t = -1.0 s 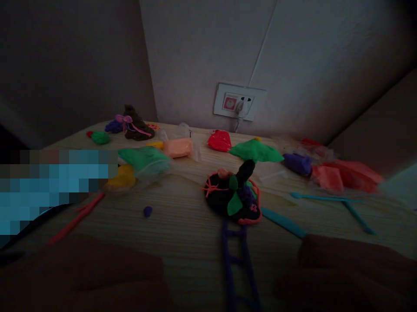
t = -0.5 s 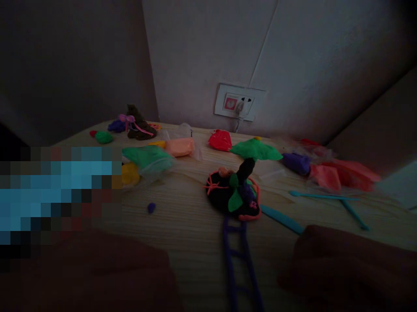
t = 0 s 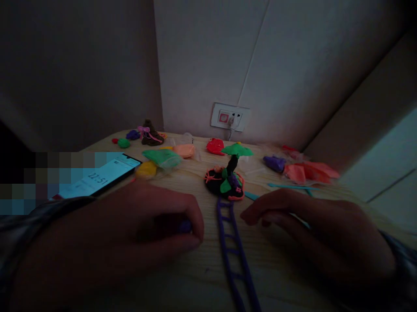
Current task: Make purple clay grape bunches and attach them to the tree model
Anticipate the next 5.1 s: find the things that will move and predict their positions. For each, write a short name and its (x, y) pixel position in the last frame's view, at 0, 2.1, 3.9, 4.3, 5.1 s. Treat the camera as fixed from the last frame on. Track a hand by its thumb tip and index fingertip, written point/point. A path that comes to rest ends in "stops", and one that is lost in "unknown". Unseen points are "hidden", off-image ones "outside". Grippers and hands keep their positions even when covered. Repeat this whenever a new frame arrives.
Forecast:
purple clay lump: (185, 227) (188, 197) (191, 211) stops
left hand: (196, 232)/(189, 251) (227, 202)/(230, 213) (240, 249)/(234, 261) (239, 225)/(230, 250) (234, 244)/(217, 247)
right hand: (264, 210)/(251, 221) (244, 214)/(204, 186) (238, 222)/(216, 235) (234, 229)/(221, 227) (232, 226)/(224, 225)

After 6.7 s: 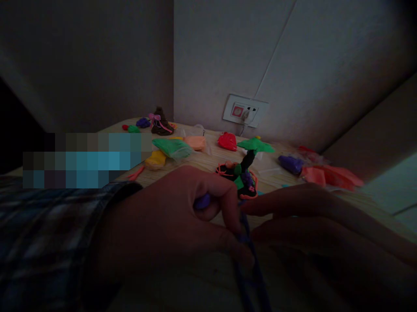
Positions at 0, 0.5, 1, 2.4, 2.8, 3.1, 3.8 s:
purple clay lump: (202, 202) (203, 202) (200, 200) (206, 220) (205, 217) (204, 211) (205, 215)
left hand: (260, 248)/(226, 245) (259, 252)/(225, 242) (245, 228)/(234, 240) (239, 232)/(215, 264) (240, 231)/(219, 265) (250, 226)/(255, 245) (247, 226)/(243, 256)
right hand: (265, 235)/(252, 251) (295, 243)/(255, 248) (263, 239)/(234, 232) (252, 225)/(240, 261) (259, 223)/(244, 255) (258, 221)/(245, 236) (255, 219)/(251, 243)

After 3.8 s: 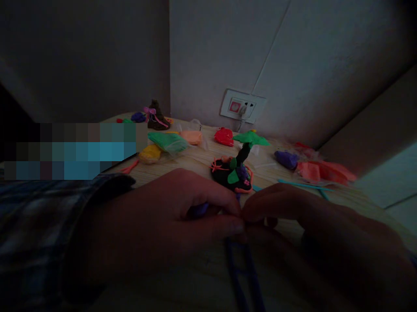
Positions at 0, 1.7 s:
left hand: (241, 220)/(236, 250) (236, 230)/(228, 255)
right hand: (249, 213)/(244, 237) (245, 222)/(240, 255)

